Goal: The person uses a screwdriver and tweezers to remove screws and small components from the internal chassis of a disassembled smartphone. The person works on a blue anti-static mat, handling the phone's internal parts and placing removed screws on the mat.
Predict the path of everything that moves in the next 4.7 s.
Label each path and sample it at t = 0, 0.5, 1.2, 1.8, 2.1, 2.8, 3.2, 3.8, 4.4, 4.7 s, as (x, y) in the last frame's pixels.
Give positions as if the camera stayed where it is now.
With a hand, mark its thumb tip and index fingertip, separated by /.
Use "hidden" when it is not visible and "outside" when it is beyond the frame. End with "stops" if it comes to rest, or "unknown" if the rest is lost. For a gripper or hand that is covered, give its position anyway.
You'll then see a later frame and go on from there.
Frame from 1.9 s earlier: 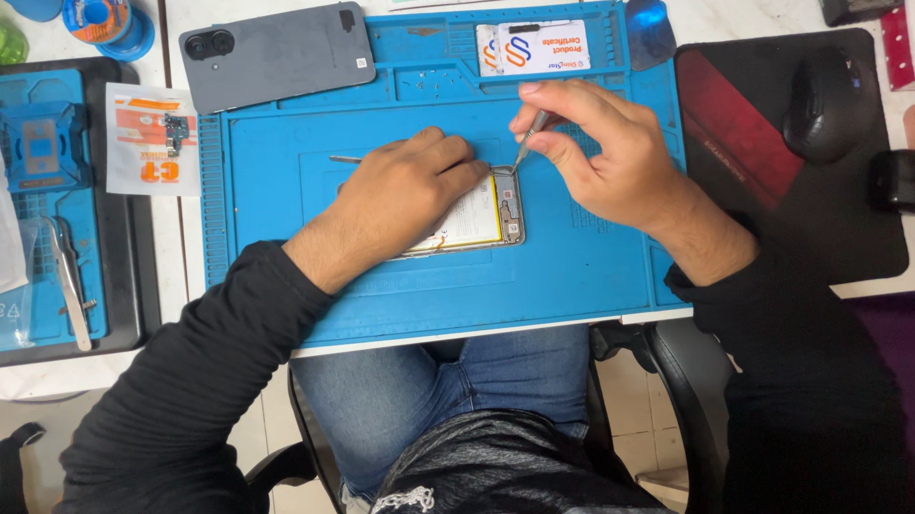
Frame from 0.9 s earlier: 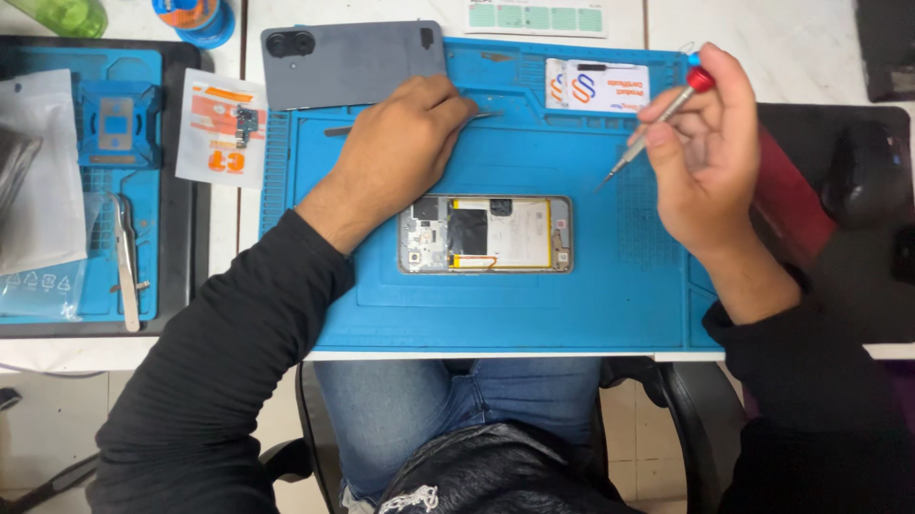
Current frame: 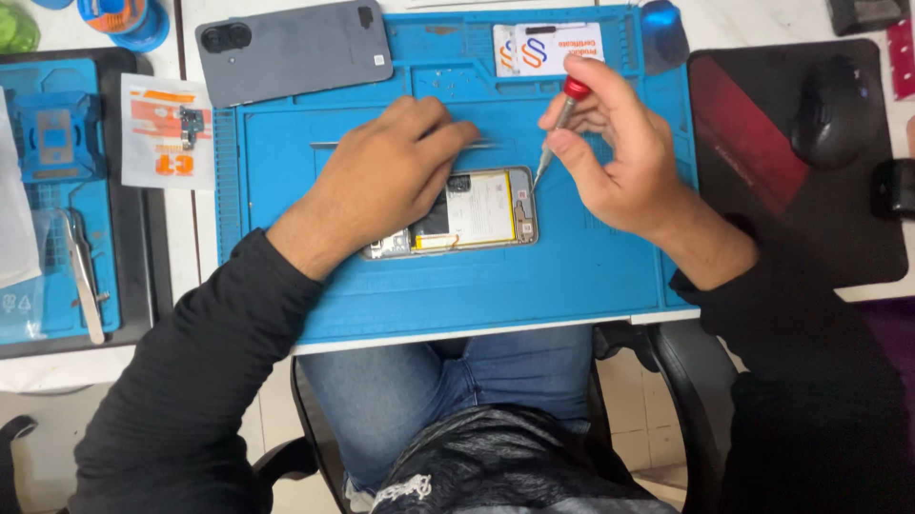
red-capped precision screwdriver: (558, 127) (540, 140) (547, 156) (544, 159) stops
straight metal tweezers: (326, 144) (351, 156) (355, 158) (362, 164) (363, 168) (364, 167) (359, 166) stops
left hand: (449, 159)/(473, 132) (471, 199)/(490, 179) (468, 207)/(497, 184) (475, 209)/(509, 188) (475, 210)/(509, 188) (476, 212)/(508, 189) stops
right hand: (552, 134)/(571, 61) (522, 155)/(537, 95) (551, 160)/(557, 125) (552, 167)/(554, 135) (547, 176)/(552, 144) (549, 181)/(552, 149) (557, 164)/(552, 138) (562, 157)/(550, 138) (552, 167)/(540, 148) (552, 176)/(545, 151)

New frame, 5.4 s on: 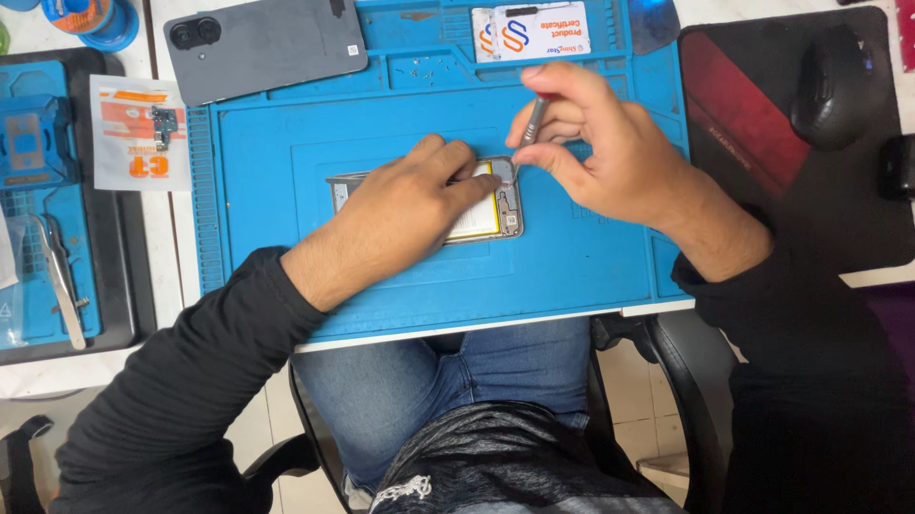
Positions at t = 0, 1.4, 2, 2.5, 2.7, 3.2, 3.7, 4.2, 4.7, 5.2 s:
red-capped precision screwdriver: (532, 128) (565, 129) (522, 167) (522, 163) (523, 153) (522, 152) (522, 157) (524, 154) (524, 153) (528, 163)
straight metal tweezers: (345, 177) (269, 125) (288, 143) (270, 160) (265, 160) (255, 161) (253, 129) (265, 119) (305, 122) (339, 154)
left hand: (462, 207)/(496, 181) (385, 105)/(426, 53) (439, 130)/(450, 103) (446, 129)/(422, 127) (431, 118)/(428, 107) (412, 88)/(395, 81) (396, 99)/(401, 80) (410, 111)/(425, 83) (421, 155)/(462, 130) (457, 195)/(488, 183)
right hand: (525, 155)/(531, 81) (553, 153)/(587, 53) (506, 188)/(520, 139) (527, 166)/(529, 133) (528, 164)/(530, 129) (534, 161)/(531, 131) (532, 165)/(531, 132) (524, 169)/(526, 138) (530, 163)/(529, 132) (537, 160)/(542, 127)

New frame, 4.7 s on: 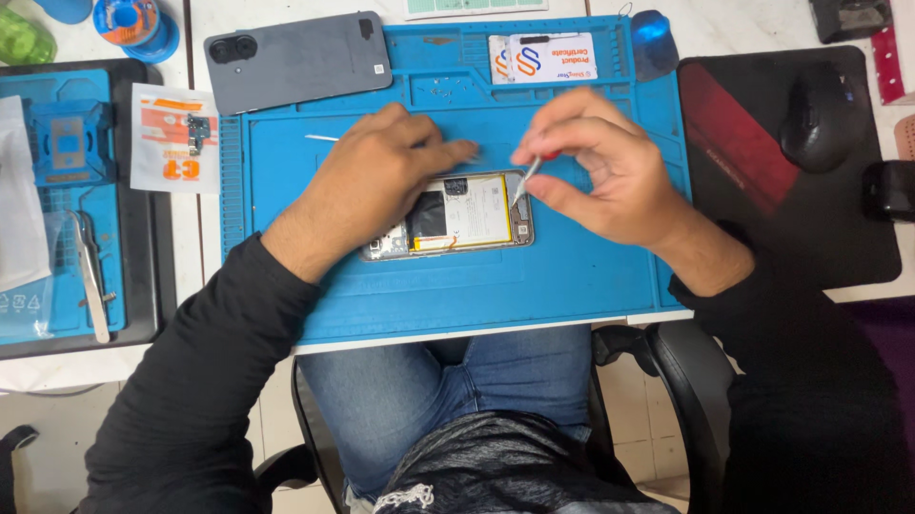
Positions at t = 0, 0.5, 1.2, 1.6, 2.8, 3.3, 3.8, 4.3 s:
red-capped precision screwdriver: (530, 171) (534, 181) (531, 188) (528, 172) (579, 165) (549, 172) (543, 189) (546, 187)
straight metal tweezers: (323, 137) (354, 168) (355, 170) (355, 170) (287, 151) (331, 163) (358, 167) (364, 172)
left hand: (431, 171)/(471, 149) (465, 210)/(494, 200) (466, 212)/(489, 198) (467, 213)/(489, 198) (406, 131)/(441, 98) (464, 167)/(473, 143) (481, 203)/(494, 180) (487, 214)/(497, 189)
right hand: (536, 182)/(536, 152) (543, 178)/(548, 147) (540, 191)/(540, 168) (525, 187)/(527, 133) (572, 172)/(597, 107) (541, 179)/(552, 120) (531, 204)/(543, 159) (550, 206)/(546, 173)

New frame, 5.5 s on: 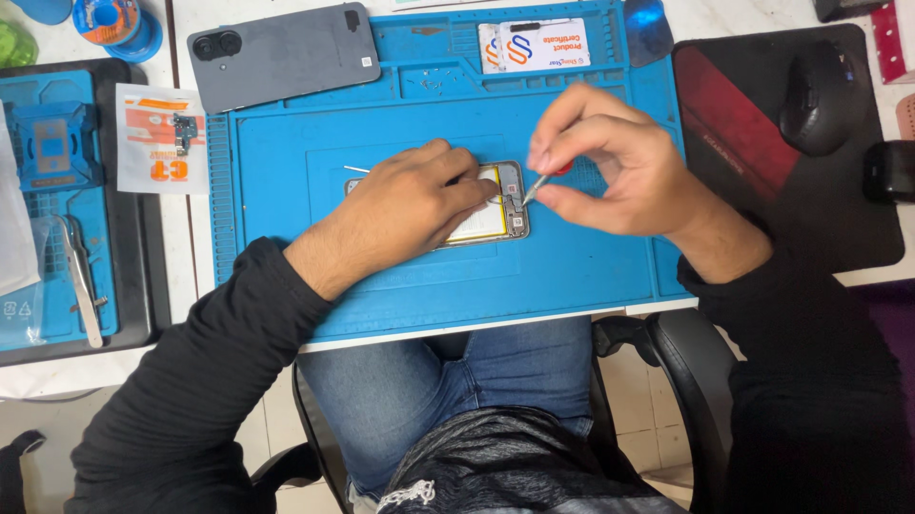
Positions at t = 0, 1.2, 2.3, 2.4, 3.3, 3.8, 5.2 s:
red-capped precision screwdriver: (540, 181) (536, 188) (533, 171) (527, 167) (572, 137) (572, 151) (523, 186)
straight metal tweezers: (357, 168) (360, 170) (362, 172) (362, 171) (274, 128) (277, 118) (479, 163)
left hand: (480, 212)/(495, 191) (472, 208)/(496, 189) (474, 209)/(489, 196) (477, 211)/(489, 196) (402, 95)/(402, 87) (387, 101)/(429, 70) (450, 181)/(465, 158)
right hand: (543, 193)/(547, 165) (543, 188)/(547, 166) (537, 176)/(530, 147) (531, 174)/(524, 138) (571, 131)/(570, 68) (572, 145)/(577, 84) (515, 198)/(513, 165)

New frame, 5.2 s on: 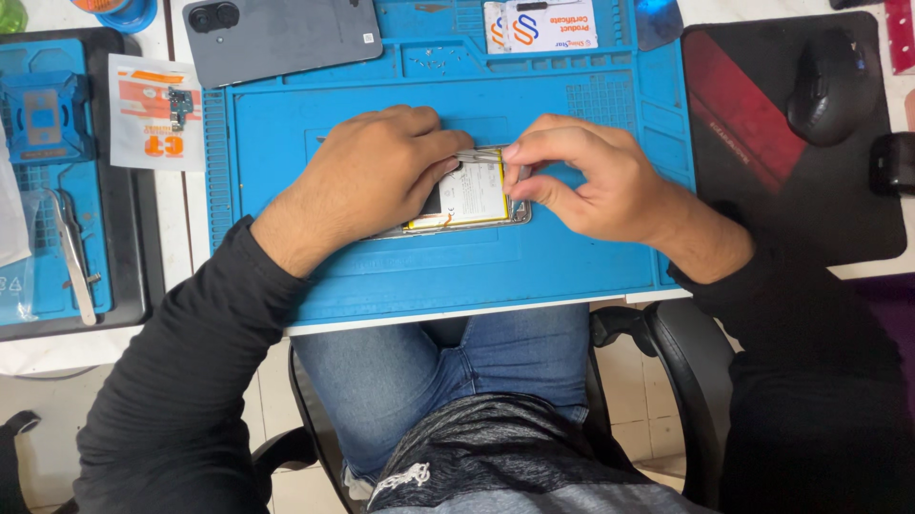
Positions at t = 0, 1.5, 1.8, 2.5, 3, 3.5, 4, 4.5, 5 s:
red-capped precision screwdriver: (522, 174) (533, 201) (534, 197) (534, 199) (536, 200) (539, 199) (539, 201) (540, 204) (528, 174)
straight metal tweezers: (479, 151) (345, 154) (348, 152) (350, 152) (348, 159) stops
left hand: (449, 168)/(465, 146) (459, 218)/(484, 199) stops
right hand: (514, 187)/(513, 153) (533, 215)/(537, 193) (539, 210)/(540, 187) (539, 209)/(535, 190) (544, 218)/(548, 200) (545, 212)/(542, 200) (547, 202)/(538, 191) (545, 216)/(543, 200) (527, 196)/(513, 139)

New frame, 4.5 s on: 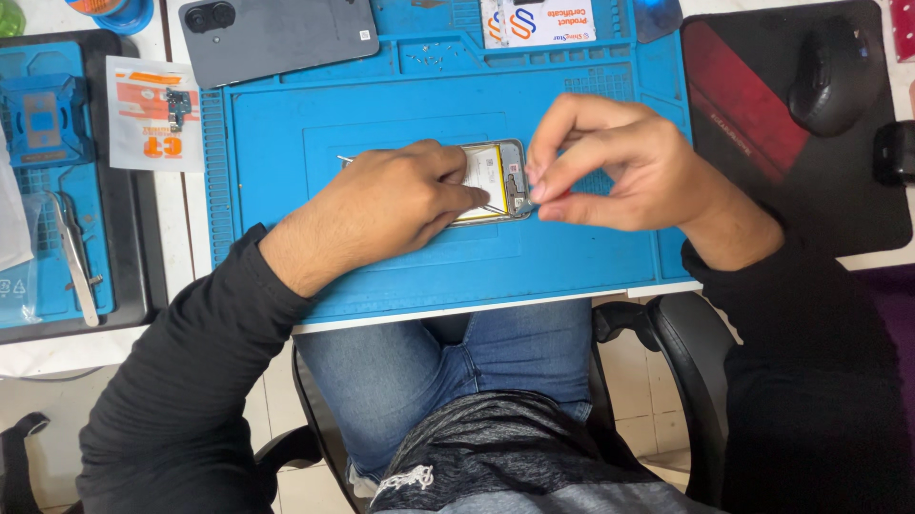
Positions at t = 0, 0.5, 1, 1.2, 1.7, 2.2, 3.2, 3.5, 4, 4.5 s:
red-capped precision screwdriver: (540, 200) (528, 171) (532, 163) (534, 164) (553, 212) (549, 204) stops
straight metal tweezers: (346, 158) (345, 161) (298, 135) (270, 123) (262, 106) (332, 148) (361, 164) (364, 166) stops
left hand: (461, 215)/(481, 199) (465, 213)/(485, 199) (429, 157)/(447, 142) (404, 113)/(415, 93) (388, 76)/(396, 59) (458, 185)/(479, 162) (471, 216)/(496, 200) (468, 219)/(498, 203) stops
right hand: (546, 212)/(544, 196) (528, 193)/(513, 135) (528, 191)/(508, 134) (532, 193)/(516, 134) (559, 225)/(558, 199) (565, 214)/(560, 193) (556, 220)/(557, 203) (553, 232)/(551, 209) (550, 219)/(545, 201) (557, 205)/(549, 193)

